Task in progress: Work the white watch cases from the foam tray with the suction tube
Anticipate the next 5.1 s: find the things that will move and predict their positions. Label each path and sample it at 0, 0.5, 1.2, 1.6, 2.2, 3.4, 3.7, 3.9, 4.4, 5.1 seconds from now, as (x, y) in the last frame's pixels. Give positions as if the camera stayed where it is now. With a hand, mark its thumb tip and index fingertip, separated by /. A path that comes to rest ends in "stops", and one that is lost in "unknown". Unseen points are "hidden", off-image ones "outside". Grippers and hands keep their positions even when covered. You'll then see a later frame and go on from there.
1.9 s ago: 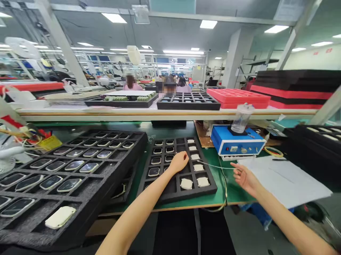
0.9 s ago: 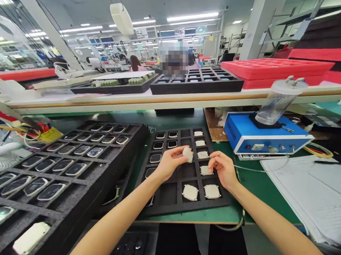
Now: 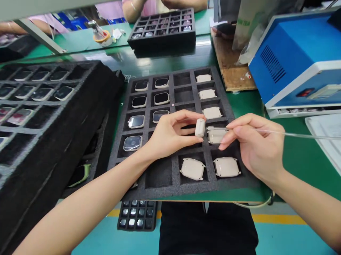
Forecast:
clear suction tube: (277, 132) (265, 131) (262, 131) (265, 131) (292, 133) (313, 130) stops
right hand: (234, 125)/(231, 131) (230, 125)/(225, 129) (229, 127)/(224, 128) stops

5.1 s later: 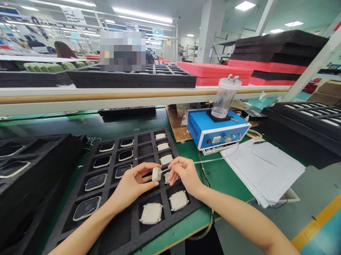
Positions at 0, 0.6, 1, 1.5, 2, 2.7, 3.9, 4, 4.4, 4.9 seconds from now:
clear suction tube: (207, 161) (211, 166) (210, 164) (209, 163) (211, 164) (197, 167) (196, 165) (195, 166) stops
white watch case: (157, 174) (148, 167) (148, 190) (148, 191) (148, 191) (148, 191) hidden hidden hidden hidden
white watch case: (124, 171) (124, 171) (124, 171) (125, 170) (131, 164) (155, 173) (157, 178) stops
left hand: (160, 182)/(159, 168) (147, 165)/(150, 157) (153, 183)/(153, 187) (129, 177)/(135, 171) (136, 170)/(137, 155) (157, 176)/(158, 165) (164, 189)/(162, 164) (164, 189)/(162, 168) stops
right hand: (173, 168)/(169, 169) (178, 164)/(177, 165) (176, 165)/(175, 166) (175, 168)/(173, 169) (174, 169)/(172, 171) (175, 166)/(174, 170) (173, 170)/(170, 172) stops

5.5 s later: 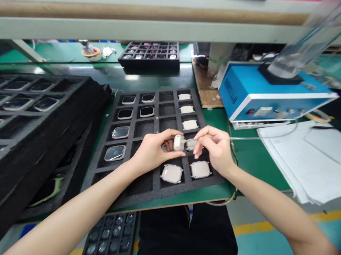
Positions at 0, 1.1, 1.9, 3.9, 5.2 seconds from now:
clear suction tube: (242, 138) (250, 138) stops

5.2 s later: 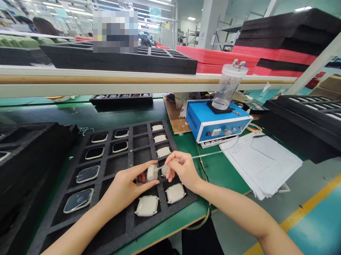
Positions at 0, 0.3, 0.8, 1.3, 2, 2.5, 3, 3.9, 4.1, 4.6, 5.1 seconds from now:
white watch case: (152, 172) (152, 173) (151, 172) (151, 173) (152, 173) (151, 173) (150, 171) (144, 159) stops
white watch case: (120, 147) (120, 147) (120, 147) (120, 147) (120, 147) (120, 147) (120, 147) (120, 147) (120, 146) (117, 146) (148, 163)
left hand: (157, 179)/(157, 163) (157, 179)/(157, 163) (157, 180)/(156, 163) (156, 181)/(156, 164) (156, 181)/(157, 164) (156, 180)/(156, 162) (155, 177)/(154, 160) (141, 159)/(146, 157) (134, 155)/(133, 154) (126, 139)/(126, 136) (153, 172)/(151, 157)

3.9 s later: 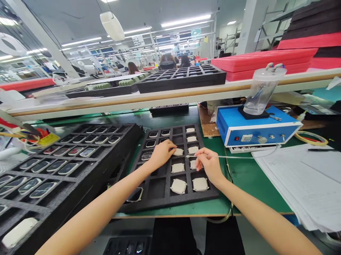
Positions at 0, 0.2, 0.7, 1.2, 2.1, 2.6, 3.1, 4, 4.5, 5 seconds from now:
clear suction tube: (234, 157) (235, 156) (234, 156) (230, 157) (227, 156) (228, 156) (226, 156) (220, 155) stops
white watch case: (163, 140) (163, 140) (163, 139) (181, 152) (179, 156) (179, 154) (181, 156) stops
left hand: (177, 152)/(180, 151) (172, 148)/(172, 148) (169, 136)/(168, 134) (184, 161)/(184, 150) (184, 163)/(186, 156) (187, 161)/(186, 152) (187, 166)/(187, 154) (189, 169)/(189, 154) stops

